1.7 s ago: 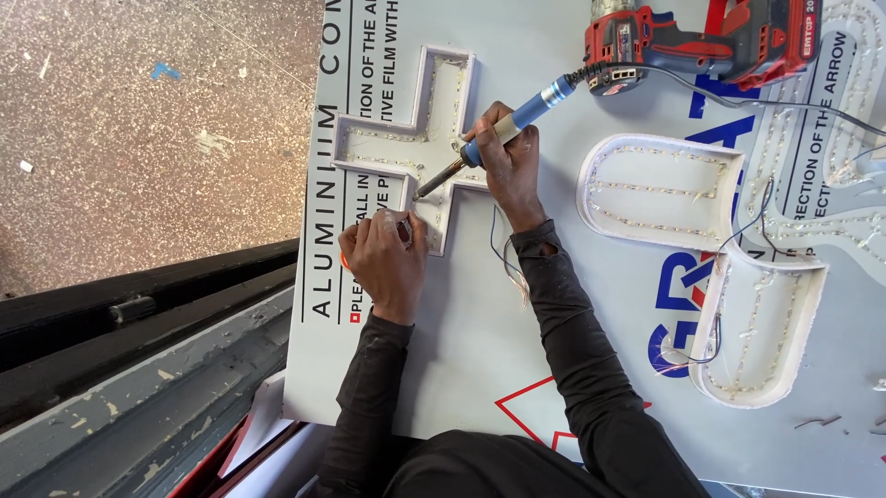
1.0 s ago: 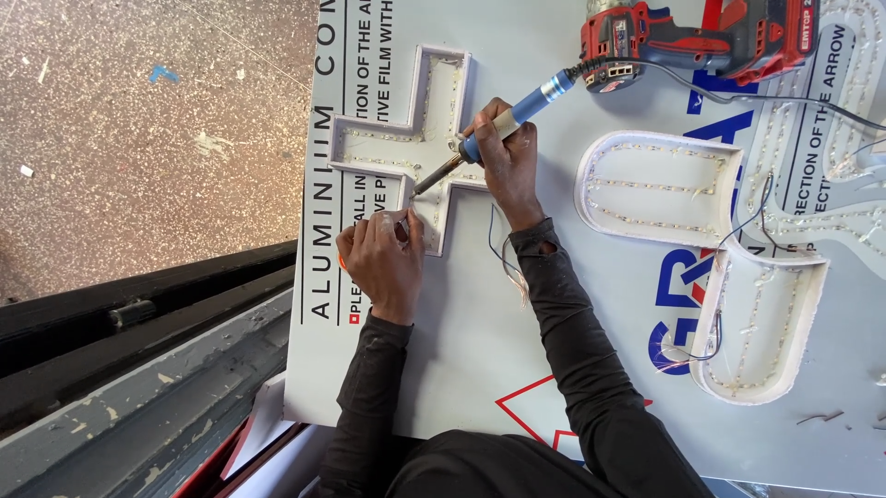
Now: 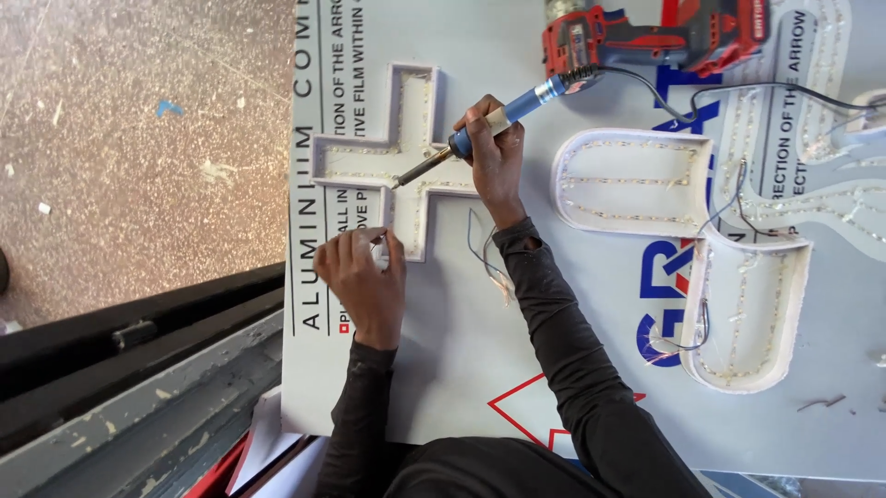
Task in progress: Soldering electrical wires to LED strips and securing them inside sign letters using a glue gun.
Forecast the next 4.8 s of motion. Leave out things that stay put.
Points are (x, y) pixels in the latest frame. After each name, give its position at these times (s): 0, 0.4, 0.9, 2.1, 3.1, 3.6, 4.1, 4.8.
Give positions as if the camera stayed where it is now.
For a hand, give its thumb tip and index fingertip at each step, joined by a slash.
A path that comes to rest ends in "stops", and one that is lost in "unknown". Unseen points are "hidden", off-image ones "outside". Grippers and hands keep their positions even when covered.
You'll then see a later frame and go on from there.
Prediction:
blue-handled soldering iron: (468, 140) (520, 122) (520, 126) (659, 216) (592, 230) (548, 264) (559, 291) (555, 283)
short blue wire: (486, 252) (488, 238) hidden hidden (500, 366) (517, 355) (535, 344) (523, 308)
short dark brown wire: (471, 248) (474, 245) hidden (451, 320) stops
left hand: (389, 231)/(381, 233) (476, 242)/(469, 246) (367, 268)/(353, 258) (531, 320)/(528, 314) (497, 321)/(501, 309) (504, 302)/(515, 308) (535, 349)/(541, 343) (520, 319)/(525, 309)
right hand: (472, 107)/(461, 132) (533, 89)/(516, 111) (539, 99)/(534, 110) (689, 189)/(661, 204) (589, 248)/(596, 225) (524, 302)/(547, 274) (540, 324)/(554, 307) (538, 315)/(550, 302)

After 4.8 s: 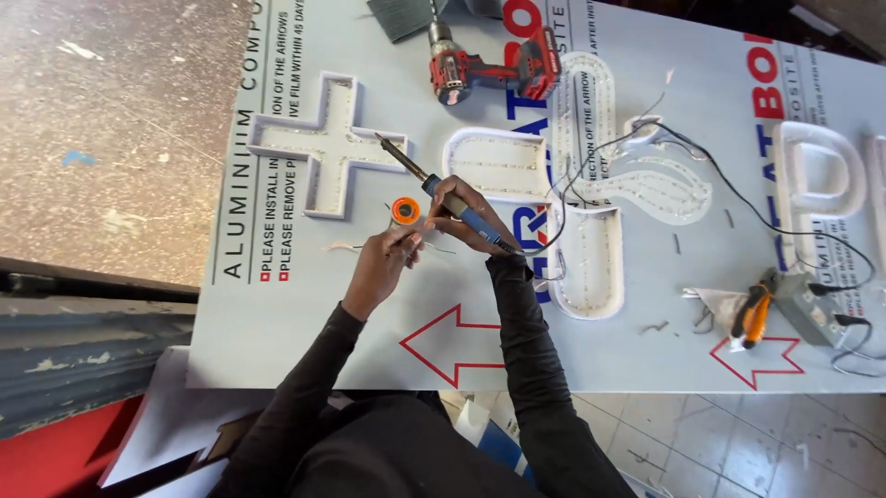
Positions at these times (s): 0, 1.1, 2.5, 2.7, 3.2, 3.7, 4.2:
blue-handled soldering iron: (438, 190) (531, 251) (528, 254) (526, 254) (535, 254) (469, 145) (381, 131)
short blue wire: (421, 235) (447, 271) (445, 271) (445, 271) (441, 282) (311, 217) (312, 195)
left hand: (418, 238)/(423, 237) (446, 280)/(446, 280) (446, 274)/(446, 283) (446, 275)/(446, 284) (438, 284)/(439, 289) (313, 224)/(308, 229) (316, 194)/(311, 194)
right hand: (428, 220)/(435, 203) (550, 239)/(532, 243) (546, 239)/(533, 245) (546, 238)/(534, 245) (551, 242)/(535, 248) (480, 128)/(474, 133) (383, 115)/(379, 126)

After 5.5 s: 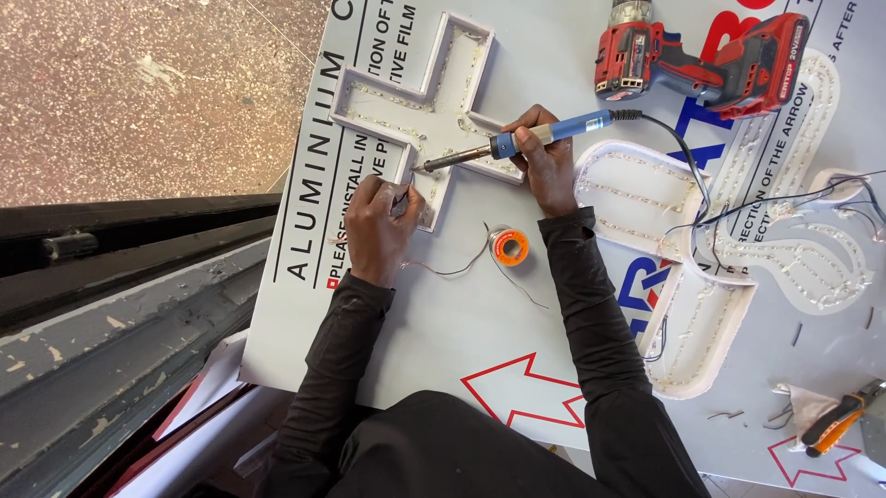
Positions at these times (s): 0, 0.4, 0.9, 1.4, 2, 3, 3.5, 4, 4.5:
blue-handled soldering iron: (508, 144) (510, 143) (512, 140) (511, 139) (537, 128) (648, 227) (666, 236) (660, 242) (646, 247)
short blue wire: (406, 192) (406, 192) (406, 189) (405, 188) hidden (393, 209) stops
short dark brown wire: (461, 270) (461, 270) (461, 270) (461, 270) (461, 270) (449, 285) (502, 334) (541, 321) (539, 320)
left hand: (410, 187)/(405, 191) (410, 187)/(405, 191) (410, 187)/(404, 188) (410, 187)/(405, 191) (430, 206)/(422, 203) (434, 290)/(433, 287) (521, 334)/(517, 327) (561, 320)/(555, 315) (559, 319)/(552, 310)
right hand: (518, 127)/(510, 134) (522, 125)/(514, 132) (524, 120)/(515, 129) (525, 120)/(518, 128) (558, 108)/(544, 118) (677, 218)/(656, 217) (697, 223)/(681, 223) (675, 223)/(669, 230) (658, 228)/(651, 234)

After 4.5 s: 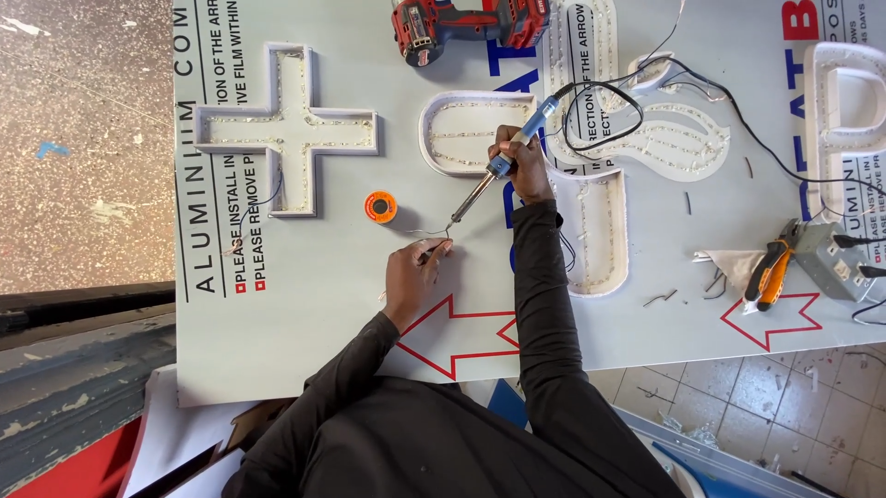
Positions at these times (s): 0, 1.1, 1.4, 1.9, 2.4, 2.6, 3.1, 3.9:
blue-handled soldering iron: (501, 163) (502, 162) (501, 163) (500, 163) (511, 145) (491, 139) (352, 108) (340, 115)
short dark brown wire: (429, 252) (429, 250) (428, 250) (427, 250) (406, 270) (323, 236) (266, 176) (274, 174)
left hand: (446, 245)/(444, 244) (445, 244)/(444, 244) (446, 245)/(443, 245) (448, 244)/(443, 245) (422, 272)/(421, 262) (339, 238)/(332, 240) (272, 177)/(272, 179) (279, 178)/(277, 176)
right hand: (499, 142)/(501, 152) (501, 141)/(504, 151) (500, 141)/(502, 151) (500, 141)/(501, 151) (521, 123)/(512, 135) (504, 118)/(495, 128) (348, 89)/(350, 102) (338, 95)/(341, 111)

